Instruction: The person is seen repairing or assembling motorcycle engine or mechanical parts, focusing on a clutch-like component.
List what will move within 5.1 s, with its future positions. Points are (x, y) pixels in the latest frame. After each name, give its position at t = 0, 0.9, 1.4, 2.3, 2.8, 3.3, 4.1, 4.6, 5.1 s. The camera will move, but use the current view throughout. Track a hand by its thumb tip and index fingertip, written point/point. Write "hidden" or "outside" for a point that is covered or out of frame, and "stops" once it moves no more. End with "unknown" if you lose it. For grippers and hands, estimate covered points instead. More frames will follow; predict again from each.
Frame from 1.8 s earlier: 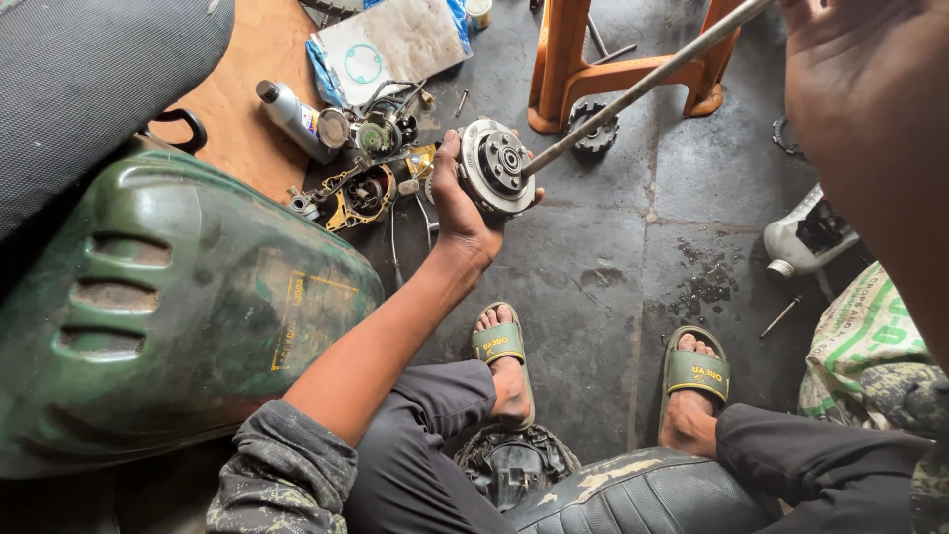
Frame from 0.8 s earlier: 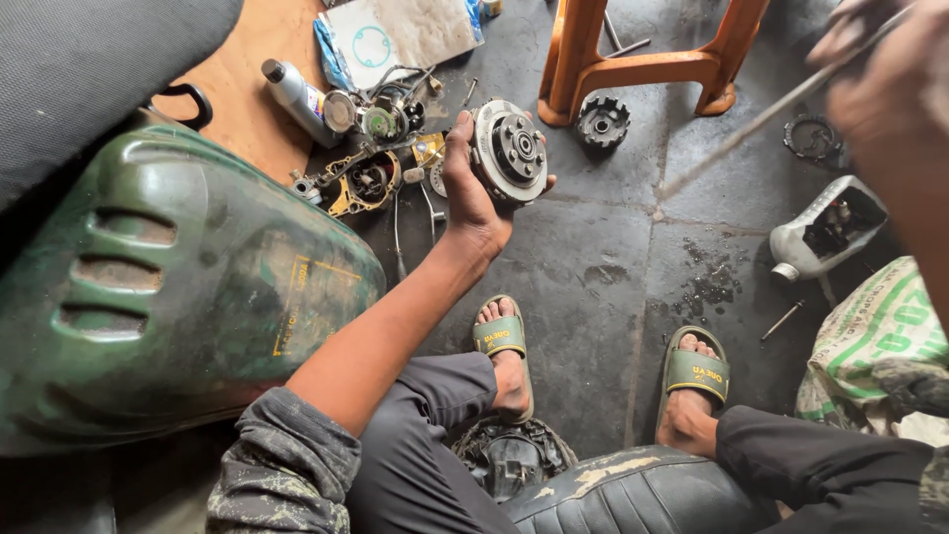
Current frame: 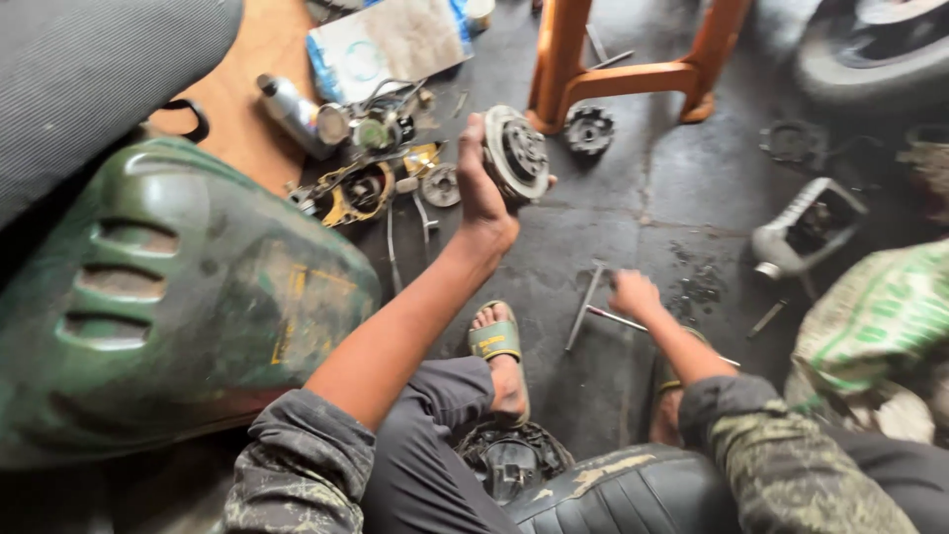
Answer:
round metal clutch assembly: (516, 153) (603, 244) (606, 243) (609, 242) stops
T-handle socket wrench: (641, 328) (684, 316) stops
left hand: (471, 118)/(513, 115) (545, 241)/(580, 202) (548, 239)/(580, 203) (552, 239)/(582, 202) (554, 238)/(585, 201) (557, 239)/(589, 202) stops
right hand: (612, 292)/(614, 286) (658, 239)/(645, 218) (642, 237)/(642, 227) (645, 241)/(642, 232) (650, 240)/(649, 233) (652, 239)/(647, 232) (646, 244)/(645, 235) stops

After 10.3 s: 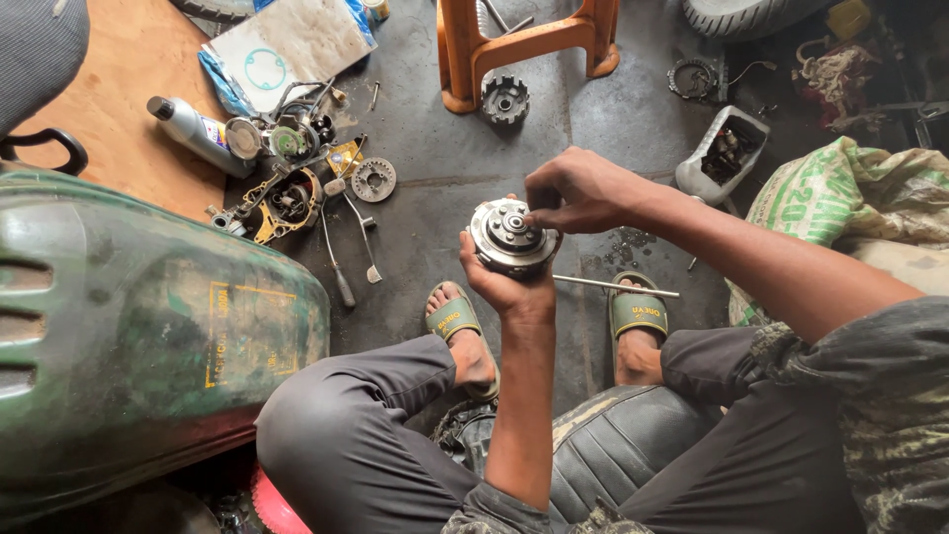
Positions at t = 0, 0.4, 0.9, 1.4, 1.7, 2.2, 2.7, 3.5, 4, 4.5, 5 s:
right hand: (533, 223)/(545, 213) (531, 227)/(536, 214) (538, 223)/(534, 216) (537, 225)/(535, 215) (534, 224)/(537, 217) (523, 217)/(534, 206) (532, 213)/(535, 206) (527, 211)/(536, 203) (528, 209)/(530, 201) stops

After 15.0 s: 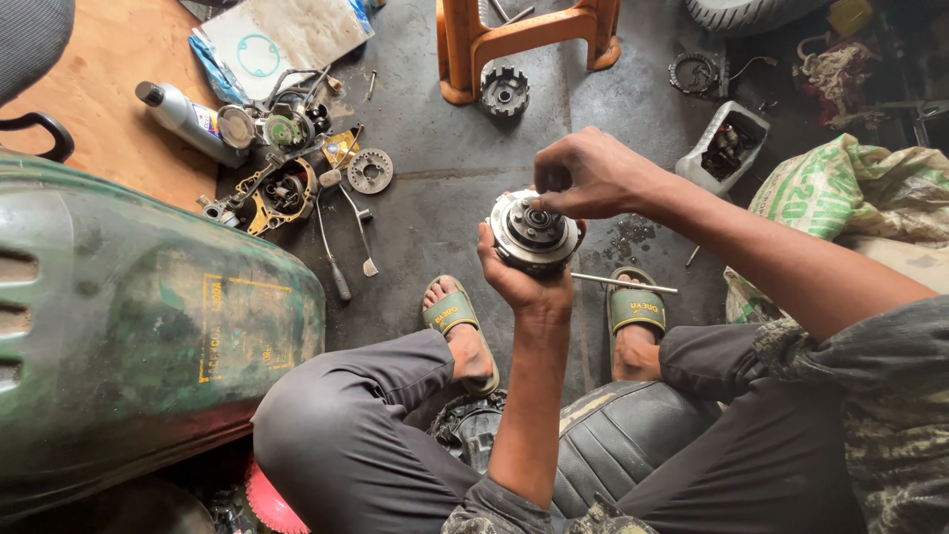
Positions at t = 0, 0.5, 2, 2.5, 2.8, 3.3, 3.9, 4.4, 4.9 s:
right hand: (539, 206)/(546, 196) (539, 204)/(543, 192) (539, 209)/(551, 199) (540, 219)/(538, 208) (537, 221)/(534, 212) (535, 223)/(538, 211) (530, 225)/(533, 213) stops

